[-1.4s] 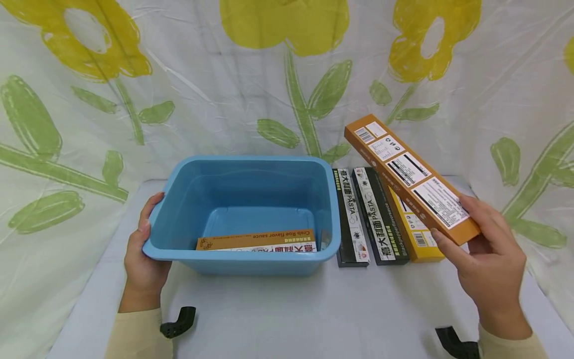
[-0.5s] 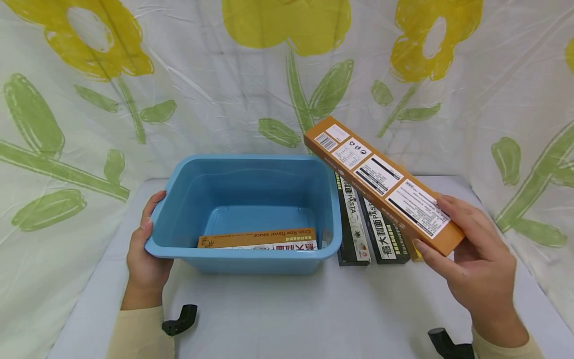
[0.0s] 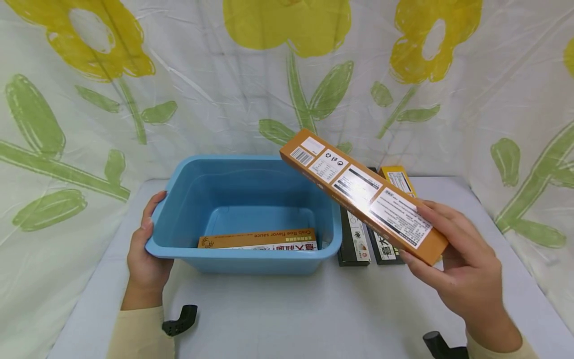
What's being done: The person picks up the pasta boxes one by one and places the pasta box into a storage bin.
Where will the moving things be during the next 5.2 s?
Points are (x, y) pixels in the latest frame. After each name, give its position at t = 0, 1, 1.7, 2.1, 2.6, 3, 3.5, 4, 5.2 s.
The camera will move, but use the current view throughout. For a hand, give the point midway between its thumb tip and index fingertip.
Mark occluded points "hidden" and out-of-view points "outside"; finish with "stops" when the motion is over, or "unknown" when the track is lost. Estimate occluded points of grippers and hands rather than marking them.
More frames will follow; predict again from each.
orange-brown pasta box: (361, 192) (328, 210) (314, 207) (306, 204) (295, 204) (287, 206) (277, 207) (269, 213) (268, 214)
right hand: (410, 236) (378, 238) (357, 226) (348, 220) (330, 215) (317, 213) (304, 212) (289, 216) (287, 214)

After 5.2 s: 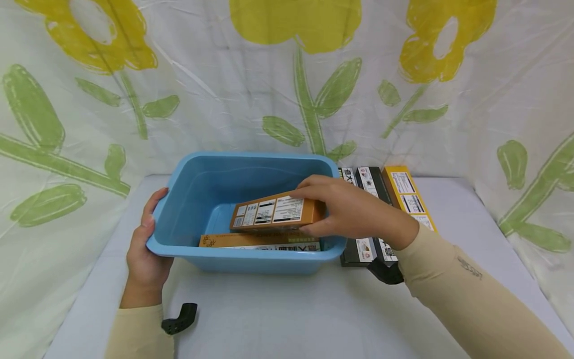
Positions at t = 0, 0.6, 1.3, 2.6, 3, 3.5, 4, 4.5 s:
orange-brown pasta box: (273, 213) (262, 210) (248, 205) (262, 207) stops
right hand: (291, 214) (280, 208) (269, 202) (275, 199) (286, 193) (307, 182) (326, 182) (346, 187)

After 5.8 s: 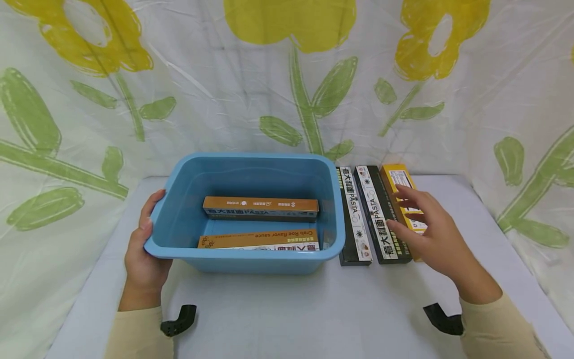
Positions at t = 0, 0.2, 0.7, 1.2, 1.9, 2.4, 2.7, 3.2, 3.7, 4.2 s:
right hand: (388, 205) (395, 207) (411, 213) (421, 223) (423, 238) (420, 243) (419, 242) (425, 239) (432, 237) (431, 235)

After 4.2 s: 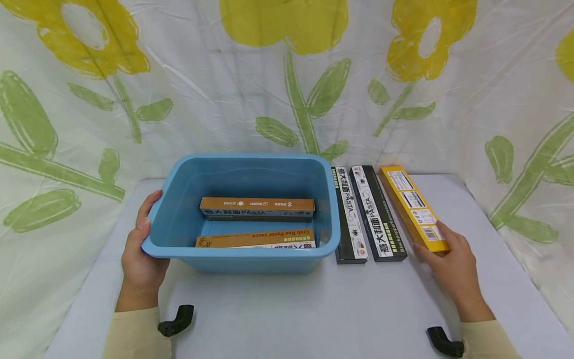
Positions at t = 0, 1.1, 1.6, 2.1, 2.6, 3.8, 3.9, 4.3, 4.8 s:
yellow pasta box: (413, 206) (418, 205) (420, 202) (421, 199) (420, 197) (410, 195) (409, 195) (405, 194) (402, 193)
right hand: (425, 233) (433, 231) (436, 230) (437, 229) (436, 229) (428, 230) (427, 230) (426, 232) (423, 231)

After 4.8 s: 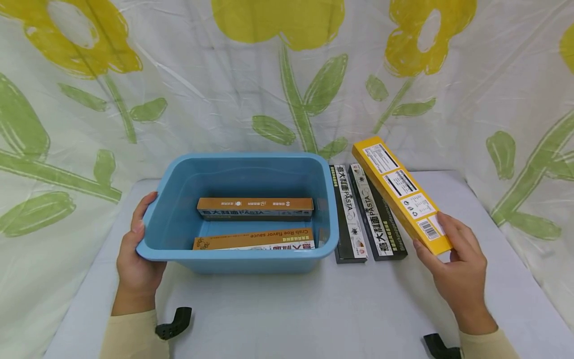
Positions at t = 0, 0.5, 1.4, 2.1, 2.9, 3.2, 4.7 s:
yellow pasta box: (402, 191) (399, 190) (390, 192) (377, 197) (359, 201) (350, 204) (317, 221)
right hand: (423, 230) (424, 232) (419, 237) (410, 241) (395, 244) (386, 243) (366, 254)

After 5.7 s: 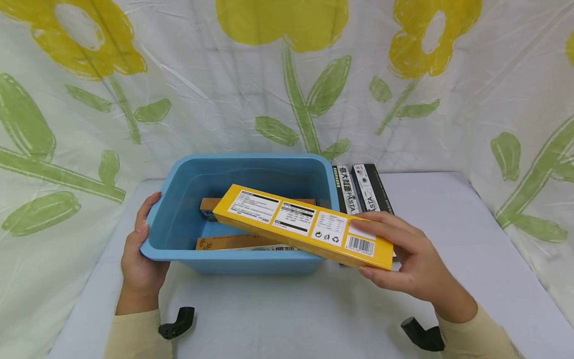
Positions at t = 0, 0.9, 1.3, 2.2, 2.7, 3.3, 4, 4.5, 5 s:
yellow pasta box: (301, 226) (281, 226) (277, 226) (267, 231) (253, 233) (243, 235) (251, 239) stops
right hand: (354, 248) (332, 239) (322, 234) (293, 230) (281, 232) (268, 235) (268, 238) (274, 235) (286, 225)

